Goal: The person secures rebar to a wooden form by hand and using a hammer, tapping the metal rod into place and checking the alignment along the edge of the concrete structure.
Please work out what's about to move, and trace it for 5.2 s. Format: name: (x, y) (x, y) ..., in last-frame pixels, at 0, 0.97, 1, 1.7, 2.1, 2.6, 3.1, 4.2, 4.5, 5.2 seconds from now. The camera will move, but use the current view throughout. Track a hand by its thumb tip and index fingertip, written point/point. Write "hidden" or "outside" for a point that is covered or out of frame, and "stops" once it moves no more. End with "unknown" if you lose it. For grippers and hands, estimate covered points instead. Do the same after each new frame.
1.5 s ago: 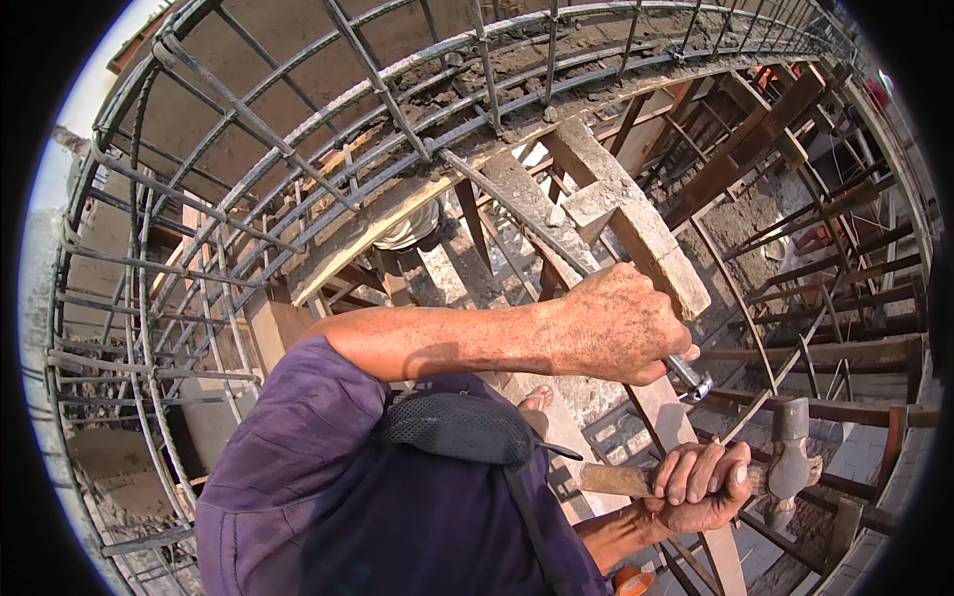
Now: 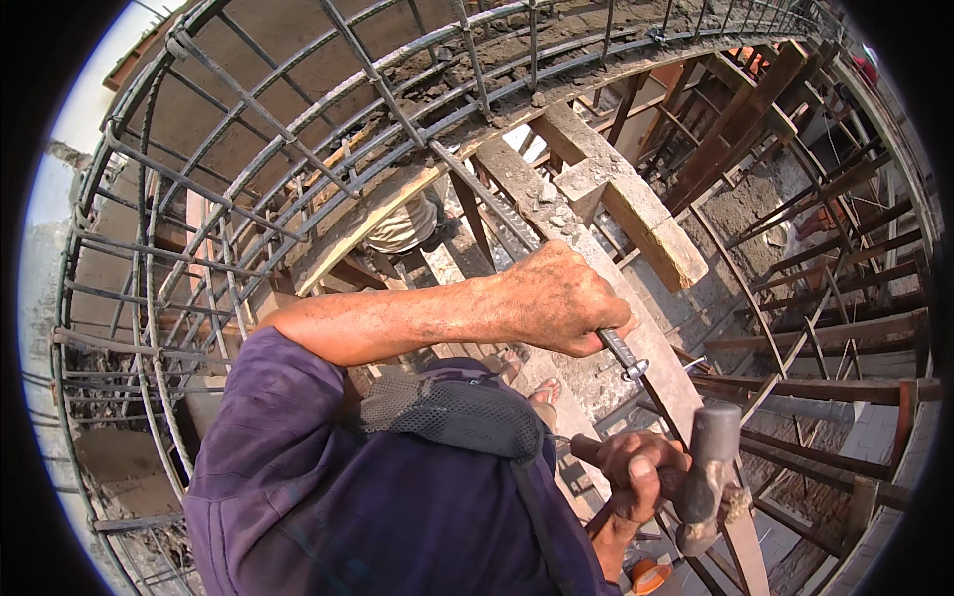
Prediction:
long steel rebar chisel: (529, 244) (501, 277) (497, 279) (510, 265) (494, 250) (529, 264) (530, 231) (493, 270) (507, 259) (533, 267)
ball-peen hammer with wooden handle: (674, 474) (683, 450) (682, 451) (665, 462) (647, 451) (649, 457) (674, 497) (689, 434) (676, 427) (672, 445)
left hand: (580, 335)/(594, 325) (562, 365)/(552, 356) (557, 368)/(547, 358) (589, 342)/(557, 334) (542, 327)/(536, 321) (597, 357)/(616, 345) (605, 301)/(616, 299) (575, 349)/(535, 349) (592, 343)/(561, 339) (616, 365)/(607, 353)
right hand: (648, 479)/(638, 480) (666, 437)/(660, 460) (664, 437)/(660, 460) (647, 447)/(647, 465) (628, 442)/(631, 459) (631, 449)/(632, 464) (647, 484)/(642, 489) (678, 413)/(676, 431) (662, 408)/(663, 433) (663, 429)/(662, 449)

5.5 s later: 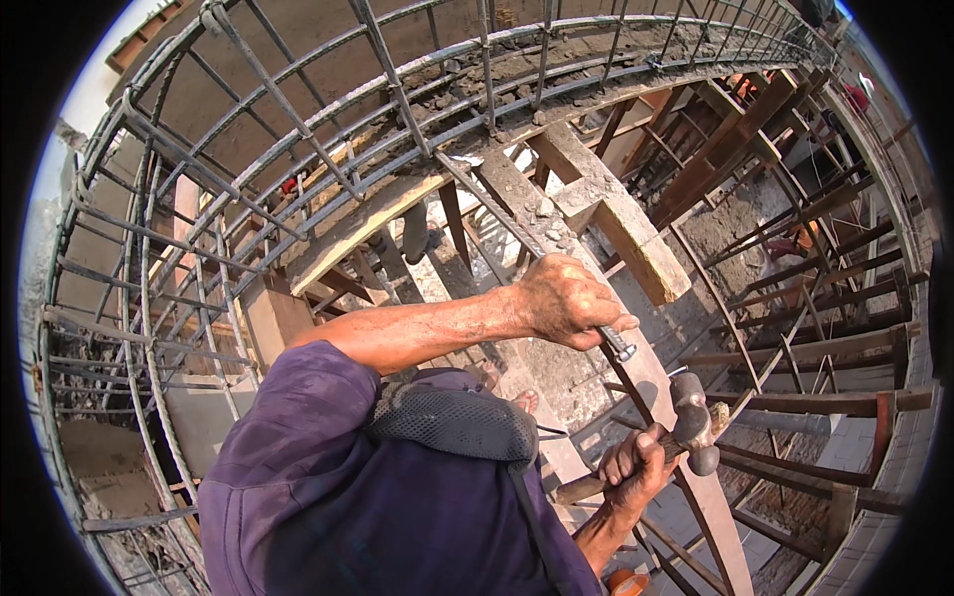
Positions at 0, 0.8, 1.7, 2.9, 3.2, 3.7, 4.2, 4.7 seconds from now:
long steel rebar chisel: (532, 246) (549, 249) (543, 269) (569, 248) (558, 261) (574, 274) (666, 354) (653, 363)
ball-peen hammer with wooden handle: (656, 450) (647, 462) (624, 436) (633, 452) (626, 449) (639, 458) (699, 452) (667, 425)
left hand: (619, 331)/(596, 323) (632, 322)/(648, 313) (621, 377)/(627, 357) (635, 331)/(663, 323) (630, 380)/(635, 360) (636, 400)/(626, 382) (640, 489)/(620, 450) (570, 511)/(609, 473)
right hand: (646, 437)/(648, 446) (636, 449)/(639, 456) (619, 424)/(620, 432) (621, 439)/(623, 451) (614, 435)/(616, 445) (630, 447)/(630, 453) (688, 432)/(680, 445) (668, 415)/(654, 410)

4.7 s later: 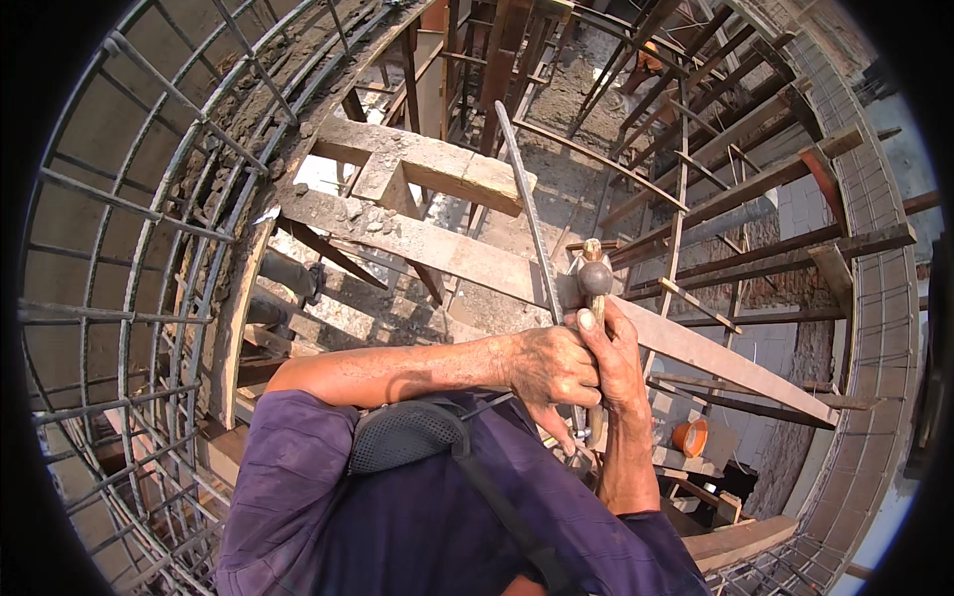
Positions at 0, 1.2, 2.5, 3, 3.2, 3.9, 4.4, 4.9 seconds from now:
long steel rebar chisel: (546, 271) (456, 164) (502, 177) (502, 154) (496, 152) (498, 130) (500, 131) (523, 56)
ball-peen hammer with wooden handle: (595, 320) (524, 248) (551, 227) (543, 239) (542, 257) (544, 259) (544, 262) (545, 284)
left hand: (564, 447)/(573, 394) (476, 160)/(398, 116) (518, 198)/(519, 168) (528, 223)/(542, 195) (532, 244)/(547, 220) (535, 247)/(502, 165) (526, 242)/(490, 194) (529, 267)/(529, 268)
right hand: (587, 313)/(576, 313) (499, 254)/(503, 222) (478, 122)/(463, 120) (504, 71)/(494, 66) (501, 61)/(492, 59) (514, 39)/(505, 37) (537, 23)/(528, 22) (495, 45)/(480, 25)

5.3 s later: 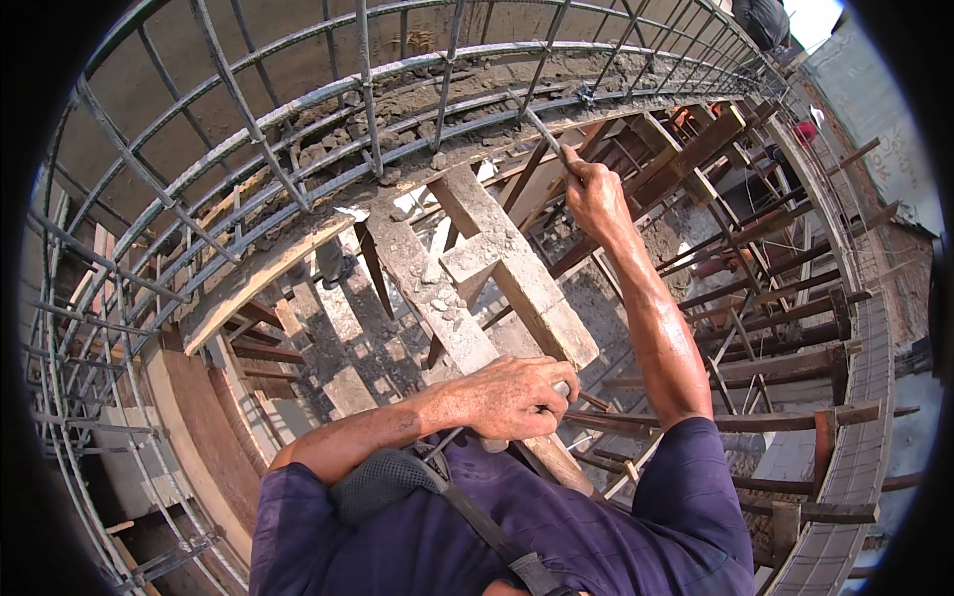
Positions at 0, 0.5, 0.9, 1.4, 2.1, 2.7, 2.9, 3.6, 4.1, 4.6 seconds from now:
long steel rebar chisel: (592, 191) (606, 194) (584, 212) (544, 241) (623, 184) (551, 227) (592, 193) (578, 189) (539, 197) (542, 219)
right hand: (578, 173)/(574, 157) (591, 182)/(591, 172) (575, 205)/(569, 186) (530, 230)/(521, 201) (599, 176)/(597, 172) (539, 210)/(531, 184) (569, 188)/(561, 169) (552, 181)/(547, 163) (521, 181)/(520, 173) (529, 207)/(528, 195)

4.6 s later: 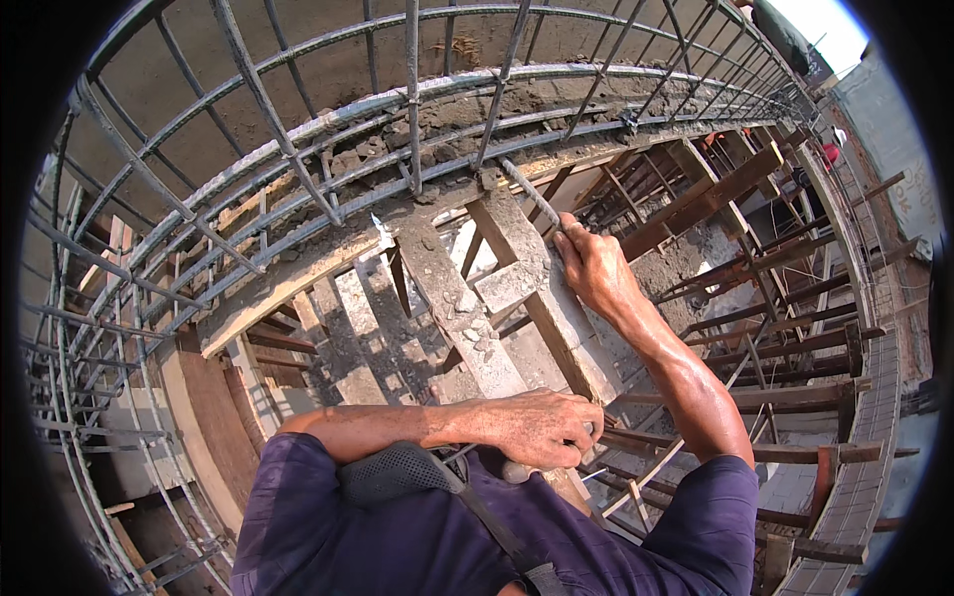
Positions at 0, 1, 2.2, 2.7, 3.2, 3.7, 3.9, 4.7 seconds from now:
long steel rebar chisel: (581, 250) (583, 284) (577, 243) (521, 260) (582, 246) (564, 254) (566, 249) (560, 276)
right hand: (570, 237)/(569, 223) (568, 281)/(565, 257) (546, 234)/(546, 215) (493, 252)/(492, 236) (551, 235)/(554, 214) (542, 244)/(547, 225) (536, 240)/(542, 220) (543, 257)/(548, 243)

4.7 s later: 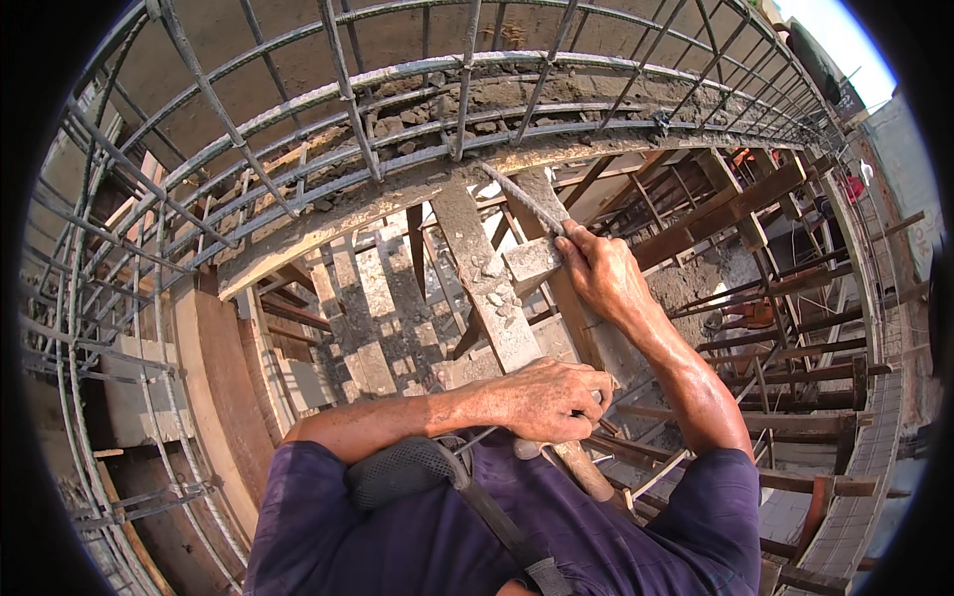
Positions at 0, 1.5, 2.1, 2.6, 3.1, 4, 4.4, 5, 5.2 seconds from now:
long steel rebar chisel: (584, 256) (600, 230) (611, 221) (588, 241) (582, 226) (661, 215) (637, 198) (593, 213) (627, 196)
right hand: (570, 236)/(575, 224) (578, 214)/(581, 203) (580, 212)/(586, 201) (569, 217)/(572, 205) (556, 208)/(560, 198) (636, 205)/(637, 204) (605, 182)/(610, 181) (574, 189)/(580, 193) (595, 177)/(601, 180)

